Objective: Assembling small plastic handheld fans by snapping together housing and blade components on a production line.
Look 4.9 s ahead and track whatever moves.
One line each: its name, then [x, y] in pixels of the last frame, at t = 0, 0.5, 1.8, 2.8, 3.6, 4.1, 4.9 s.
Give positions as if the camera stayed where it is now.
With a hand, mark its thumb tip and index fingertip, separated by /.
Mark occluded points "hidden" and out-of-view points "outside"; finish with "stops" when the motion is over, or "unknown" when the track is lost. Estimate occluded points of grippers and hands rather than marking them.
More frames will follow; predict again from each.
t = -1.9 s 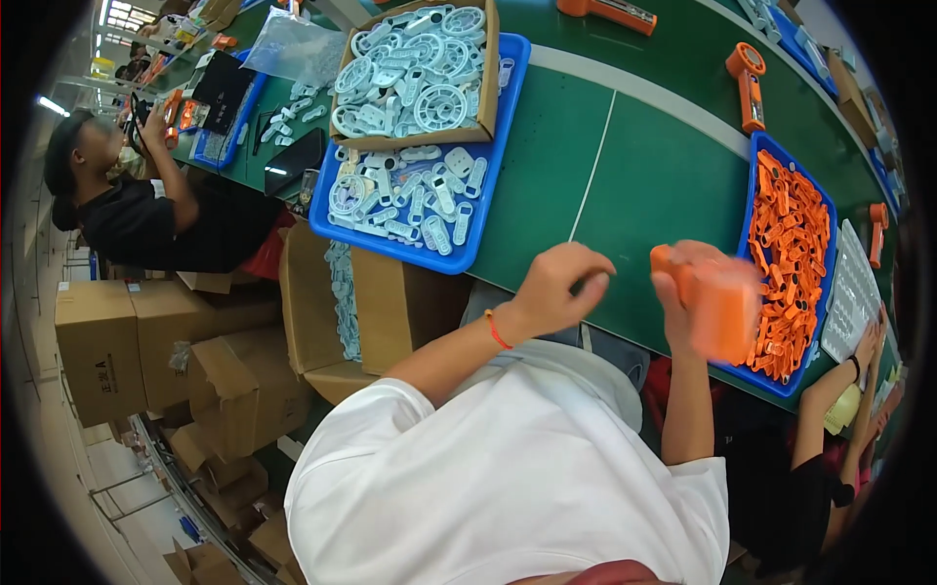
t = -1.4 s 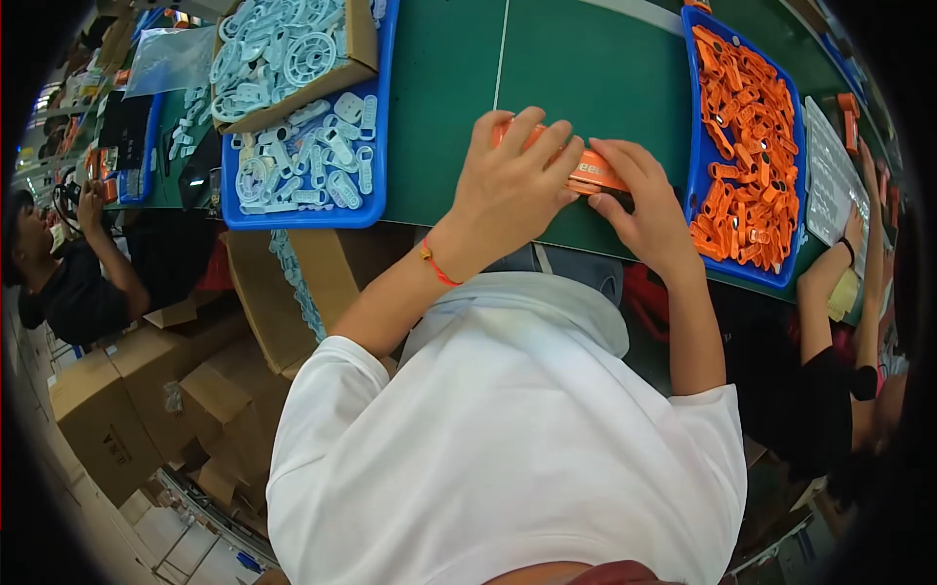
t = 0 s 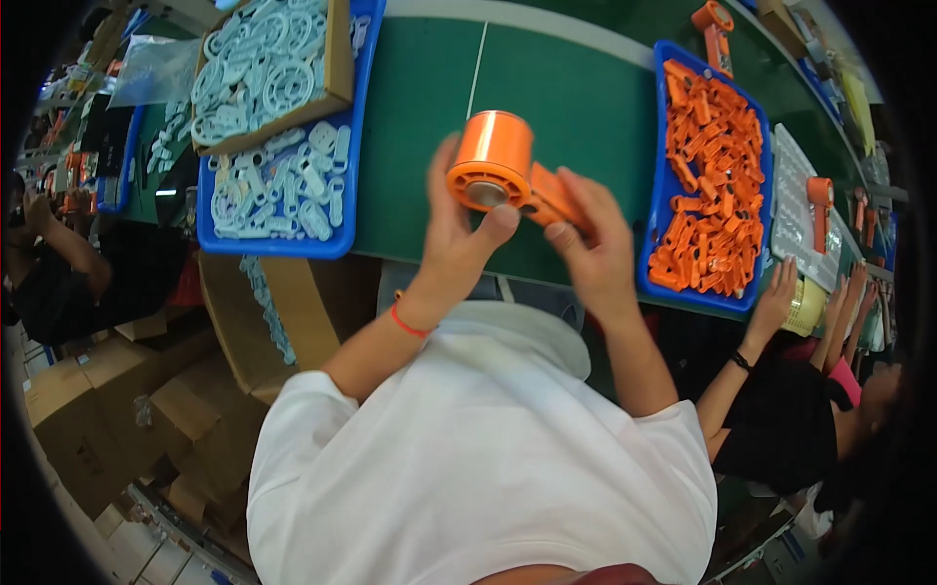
orange handheld fan: [520, 178] outside [732, 33] stops
orange handheld fan: outside outside [487, 150] [559, 49] stops
orange handheld fan: hidden outside outside outside outside [470, 155] [540, 167]
left hand: [528, 204]/[493, 141] outside [511, 208]/[497, 143] [575, 22]/outside outside [494, 204]/[470, 146] [550, 233]/[518, 153]
right hand: [541, 232]/[554, 176] [684, 165]/[690, 150] [710, 147]/[712, 131] [574, 217]/[569, 194] [586, 214]/[564, 208] [551, 208]/[556, 177] [547, 205]/[558, 197]

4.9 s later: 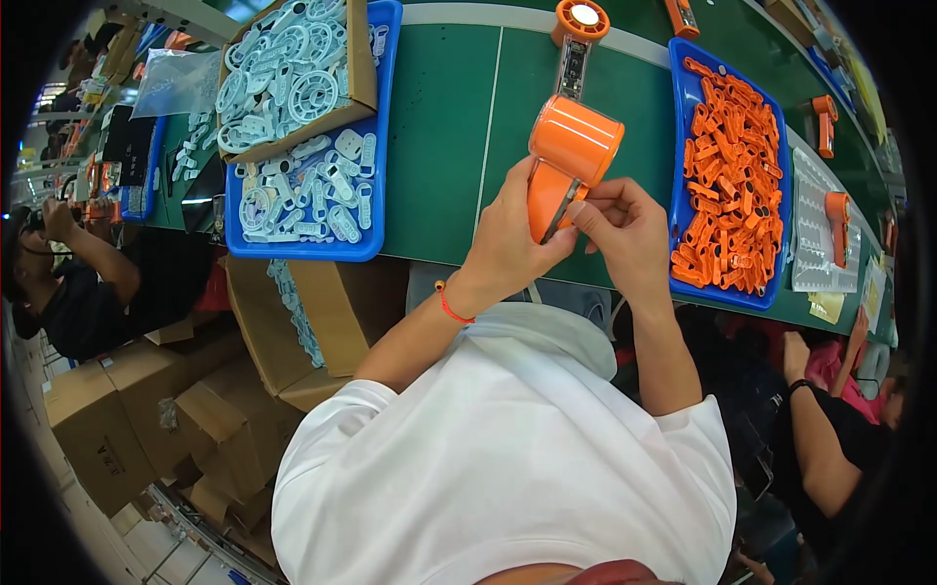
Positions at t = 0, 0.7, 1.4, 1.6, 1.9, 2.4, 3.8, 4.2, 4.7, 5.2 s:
orange handheld fan: [564, 168] [571, 169] [575, 154] [561, 155] [568, 167] [583, 185] [569, 164] [545, 156] [568, 167] [521, 121]
small orange plastic cover: [572, 209] [578, 204] hidden hidden hidden [582, 228] [575, 201] [559, 203] [561, 218] [686, 215]
left hand: [575, 233]/[541, 155] [576, 236]/[562, 174] [585, 233]/[545, 141] [578, 220]/[535, 144] [578, 223]/[552, 161] [580, 252]/[564, 173] [572, 234]/[539, 159] [565, 231]/[520, 146] [558, 225]/[532, 153] [522, 199]/[489, 128]
right hand: [572, 205]/[582, 197] [593, 210]/[569, 158] [584, 180]/[583, 180] [580, 176]/[571, 178] [584, 181]/[572, 173] [599, 215]/[561, 168] [588, 187]/[565, 179] [570, 176]/[573, 189] [565, 183]/[563, 190] [707, 198]/[669, 206]

